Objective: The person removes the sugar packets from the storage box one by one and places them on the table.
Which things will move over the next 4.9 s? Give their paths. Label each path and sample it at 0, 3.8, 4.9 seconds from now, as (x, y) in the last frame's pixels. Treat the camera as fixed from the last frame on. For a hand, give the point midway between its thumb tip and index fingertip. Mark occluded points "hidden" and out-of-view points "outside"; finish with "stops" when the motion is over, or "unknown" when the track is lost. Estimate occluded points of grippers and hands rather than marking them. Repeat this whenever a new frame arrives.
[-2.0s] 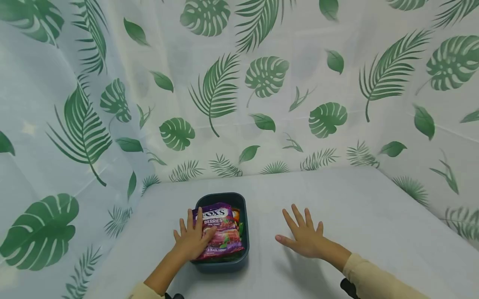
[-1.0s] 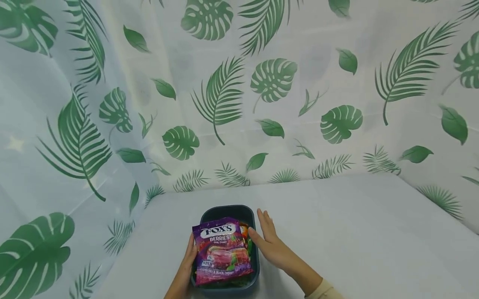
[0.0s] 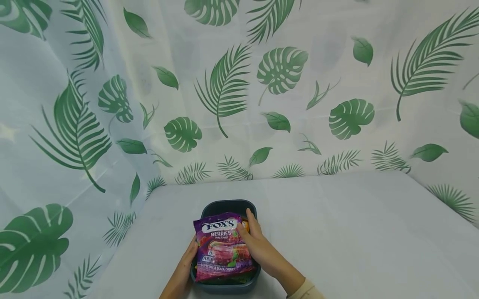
purple Fox's Berries candy packet: (222, 248) (221, 247) (275, 210)
right hand: (250, 214) (245, 230) (298, 200)

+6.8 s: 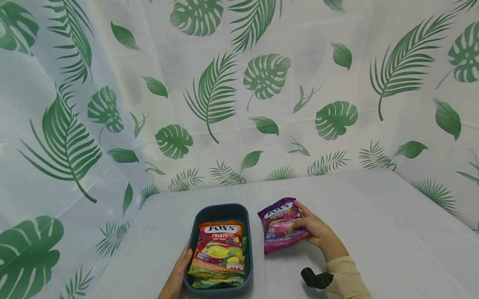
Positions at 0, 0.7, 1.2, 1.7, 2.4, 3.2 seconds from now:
purple Fox's Berries candy packet: (283, 225) (282, 227) (282, 229) (282, 231) (277, 231) (276, 234)
right hand: (301, 212) (301, 217) (302, 218) (303, 221) (297, 223) (278, 214)

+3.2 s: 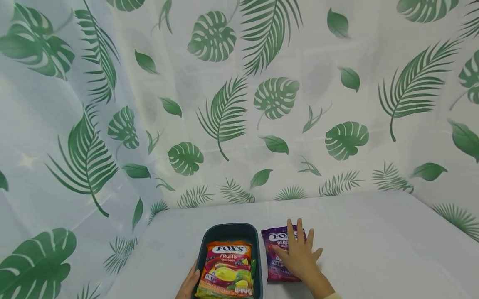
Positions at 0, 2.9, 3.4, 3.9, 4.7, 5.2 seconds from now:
right hand: (288, 233) (250, 243) (249, 243) (248, 247) (237, 259) (239, 259)

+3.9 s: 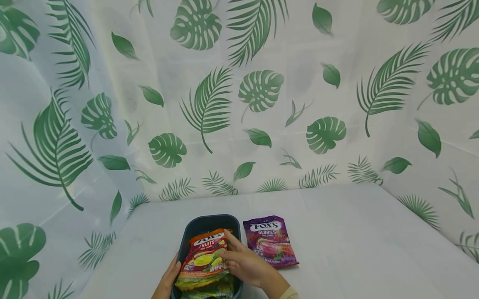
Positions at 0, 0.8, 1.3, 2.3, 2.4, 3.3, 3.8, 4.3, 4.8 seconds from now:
orange Fox's Fruits candy packet: (204, 259) (202, 260) (203, 260) (207, 257) (208, 257) (216, 247) (233, 236) (241, 234) (251, 228)
right hand: (230, 239) (219, 250) (222, 250) (230, 247) (231, 247) (240, 234) (257, 225) (264, 224) (274, 218)

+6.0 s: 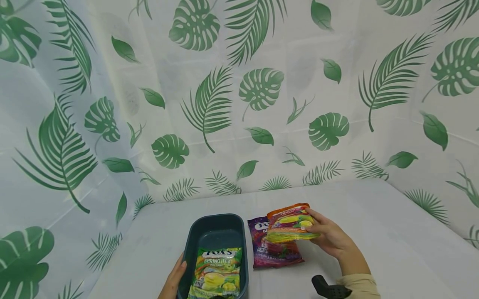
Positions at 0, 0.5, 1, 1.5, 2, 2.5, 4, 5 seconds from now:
orange Fox's Fruits candy packet: (290, 223) (300, 228) (304, 231) (317, 234) (320, 239) stops
right hand: (312, 216) (321, 222) (327, 226) (341, 230) (348, 235) (336, 220) (232, 234) (235, 238)

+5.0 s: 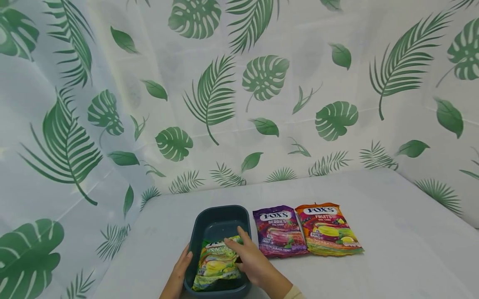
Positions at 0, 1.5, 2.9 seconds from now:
green Fox's Spring Tea candy packet: (218, 263) (215, 258) (211, 256)
right hand: (240, 230) (233, 251) (237, 242)

